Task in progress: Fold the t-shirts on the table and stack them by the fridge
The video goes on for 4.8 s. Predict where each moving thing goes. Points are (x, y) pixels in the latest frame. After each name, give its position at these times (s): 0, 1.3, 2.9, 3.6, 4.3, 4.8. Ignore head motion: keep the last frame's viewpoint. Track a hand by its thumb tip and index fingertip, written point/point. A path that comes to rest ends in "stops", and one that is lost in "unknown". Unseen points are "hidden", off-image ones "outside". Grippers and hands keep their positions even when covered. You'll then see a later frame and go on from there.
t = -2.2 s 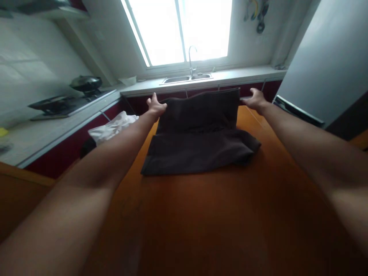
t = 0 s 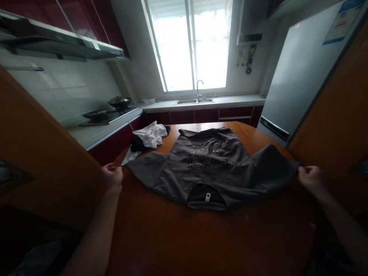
dark gray t-shirt with black lettering: (207, 161) (209, 179) (208, 180) (207, 177) (207, 167) (208, 168)
left hand: (122, 164)/(119, 158) (168, 183)/(172, 179) (176, 129)/(174, 129) (189, 136)/(185, 133) (203, 172)/(205, 162) (194, 174)/(196, 165)

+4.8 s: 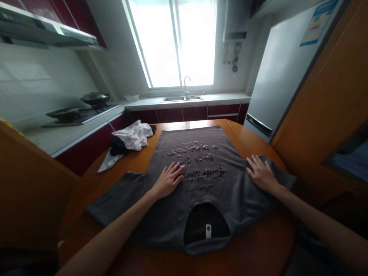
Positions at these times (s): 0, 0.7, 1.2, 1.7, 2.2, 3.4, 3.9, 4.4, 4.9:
right hand: (247, 169)/(246, 160) (293, 174)/(294, 176) (299, 176)/(304, 171) (229, 183)/(233, 171) (222, 152)/(227, 146) (204, 215)/(196, 193) (201, 183)/(199, 170) (201, 185)/(200, 173) (201, 185)/(201, 173)

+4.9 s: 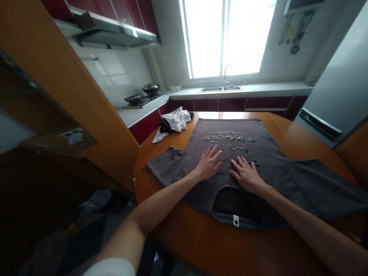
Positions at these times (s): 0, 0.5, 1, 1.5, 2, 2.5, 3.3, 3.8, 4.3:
left hand: (222, 164)/(222, 153) (218, 160)/(215, 151) unknown
right hand: (231, 170)/(231, 160) (231, 171)/(231, 160) (234, 154)/(230, 153) (269, 125)/(258, 131) (236, 135)/(231, 134) (221, 143)/(217, 139) (218, 150)/(217, 147) stops

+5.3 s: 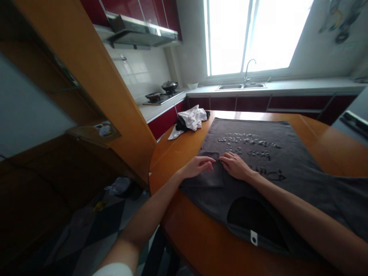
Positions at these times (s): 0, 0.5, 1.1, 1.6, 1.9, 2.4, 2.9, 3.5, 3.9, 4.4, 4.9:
left hand: (211, 165)/(215, 162) (198, 154)/(200, 150) (196, 151)/(198, 149) (195, 151)/(198, 151) (196, 151)/(199, 151) (196, 153)/(201, 149) (208, 166)/(210, 155) (208, 164)/(210, 155) (208, 161)/(209, 153) (201, 147)/(202, 149) (204, 148)/(202, 151)
right hand: (222, 163)/(218, 161) (222, 162)/(219, 161) (214, 154)/(219, 155) (214, 151)/(215, 148) (216, 165)/(214, 155) (219, 164)/(212, 157) (222, 166)/(216, 158) (224, 166)/(218, 159) (217, 164)/(215, 156) stops

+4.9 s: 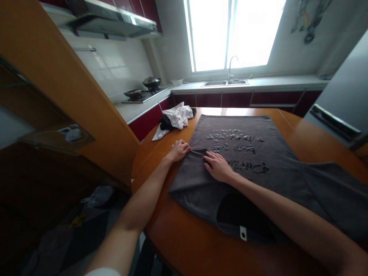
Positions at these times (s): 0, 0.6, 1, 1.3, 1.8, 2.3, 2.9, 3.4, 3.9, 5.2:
left hand: (191, 148)/(189, 150) (187, 145)/(189, 146) (200, 155)/(199, 147) (204, 157)/(204, 147) (206, 160)/(208, 150) (200, 153)/(203, 146) (190, 152)/(187, 141) (195, 155)/(193, 144) (195, 155)/(193, 145) (193, 152)/(194, 143)
right hand: (205, 164)/(203, 157) (205, 164)/(203, 157) (205, 164)/(203, 157) (211, 157)/(207, 151) (214, 157)/(208, 156) (211, 166)/(208, 171) (210, 165)/(205, 169) (184, 197)/(174, 182) (176, 222)/(168, 194) (182, 194)/(179, 179)

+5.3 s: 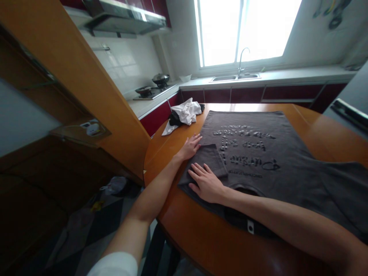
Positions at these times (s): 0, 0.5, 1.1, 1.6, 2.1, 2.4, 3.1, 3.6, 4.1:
dark gray t-shirt with black lettering: (247, 156) (248, 156) (247, 154) (245, 153) (240, 153) (240, 152) (250, 152) (241, 152) (241, 153)
left hand: (201, 145)/(204, 137) (209, 153)/(214, 146) (209, 153)/(214, 146) (211, 151)/(215, 142) (217, 157)/(221, 148) (217, 157)/(220, 148) (216, 157)/(221, 148) (217, 156)/(221, 147) (225, 153)/(226, 148)
right hand: (190, 185)/(187, 172) (189, 185)/(188, 172) (190, 186)/(188, 175) (282, 164)/(277, 155) outside outside (285, 195)/(275, 177) (304, 139)/(296, 138) (308, 144)/(300, 143)

